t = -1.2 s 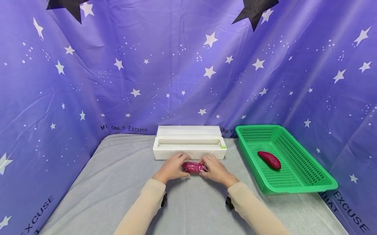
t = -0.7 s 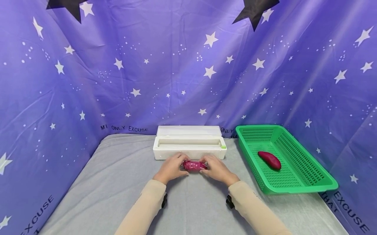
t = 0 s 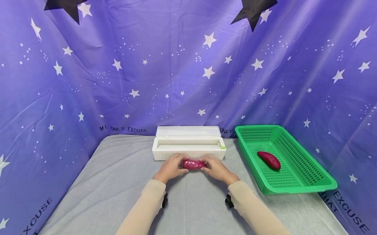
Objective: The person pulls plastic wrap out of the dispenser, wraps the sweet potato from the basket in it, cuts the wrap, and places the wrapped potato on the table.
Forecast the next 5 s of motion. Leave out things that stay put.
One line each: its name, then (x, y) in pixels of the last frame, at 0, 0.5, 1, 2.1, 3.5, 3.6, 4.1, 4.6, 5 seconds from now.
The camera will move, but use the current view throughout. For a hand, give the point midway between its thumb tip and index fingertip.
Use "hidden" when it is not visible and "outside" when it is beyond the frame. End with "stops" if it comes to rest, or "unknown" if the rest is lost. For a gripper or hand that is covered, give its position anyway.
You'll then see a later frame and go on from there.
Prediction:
purple sweet potato: (194, 164) (194, 165) (195, 165) (194, 166) (185, 164) stops
sheet of clear plastic wrap: (194, 163) (194, 163) (195, 164) (195, 165) (177, 167) stops
left hand: (191, 165) (191, 164) (190, 164) (190, 165) (220, 148) (221, 147) stops
right hand: (203, 166) (203, 166) (210, 155) (224, 148) stops

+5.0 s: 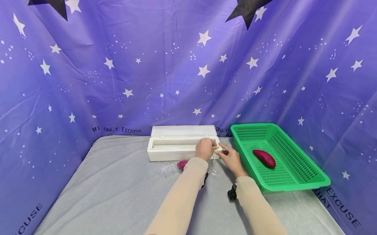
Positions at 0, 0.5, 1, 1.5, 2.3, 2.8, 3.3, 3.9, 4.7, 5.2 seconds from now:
small green slide cutter: (218, 148) (215, 148) (214, 147) (214, 147) (213, 148) (212, 148) (209, 147) (206, 147) (199, 148) (195, 147)
left hand: (219, 147) (218, 147) (217, 147) (216, 148) (215, 147) (215, 147) (212, 147) (209, 147) (201, 148) (198, 148)

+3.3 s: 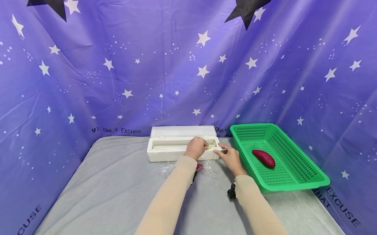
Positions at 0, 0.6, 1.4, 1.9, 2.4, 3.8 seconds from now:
small green slide cutter: (209, 148) (205, 147) (198, 148) (195, 148) (186, 147) (170, 148)
left hand: (211, 147) (208, 148) (201, 148) (197, 148) (188, 148) (172, 149)

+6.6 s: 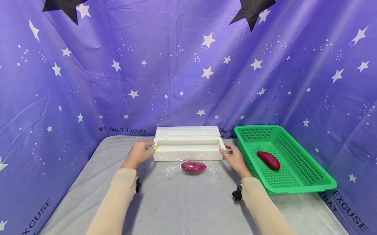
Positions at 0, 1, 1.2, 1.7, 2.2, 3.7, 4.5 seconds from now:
purple sweet potato: (194, 167) (194, 167) (194, 167) (194, 168) (195, 170) (194, 183) (195, 178)
sheet of clear plastic wrap: (193, 165) (194, 164) (194, 164) (194, 166) (194, 168) (194, 178) (195, 178)
left hand: (156, 148) (189, 164) (190, 166) (191, 170) (191, 173) (188, 183) (187, 176)
right hand: (226, 147) (208, 164) (205, 168) (203, 171) (203, 174) (205, 186) (206, 178)

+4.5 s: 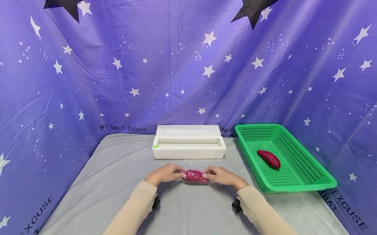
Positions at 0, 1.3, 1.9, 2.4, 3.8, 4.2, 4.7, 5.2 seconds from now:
purple sweet potato: (195, 176) (196, 176) (195, 178) (195, 174) (196, 168) (196, 169) (197, 172) (198, 175)
sheet of clear plastic wrap: (195, 176) (196, 176) (195, 178) (195, 174) (196, 168) (196, 169) (197, 172) (198, 177)
left hand: (188, 175) (196, 179) (193, 181) (193, 175) (192, 162) (191, 164) (191, 173) (193, 173)
right hand: (206, 177) (205, 174) (202, 182) (203, 177) (199, 164) (201, 166) (200, 168) (199, 172)

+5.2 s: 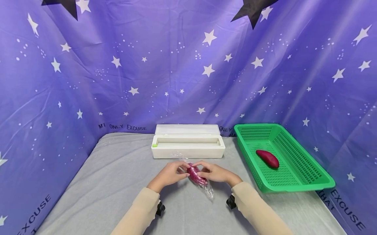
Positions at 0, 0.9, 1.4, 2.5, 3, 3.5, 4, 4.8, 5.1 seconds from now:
left hand: (192, 172) (191, 181) (196, 193) (197, 181) (196, 178) (196, 178) (196, 177) (195, 175) (193, 173)
right hand: (198, 171) (195, 173) (196, 173) (198, 174) (198, 182) (197, 179) (197, 177) (196, 175) (196, 173)

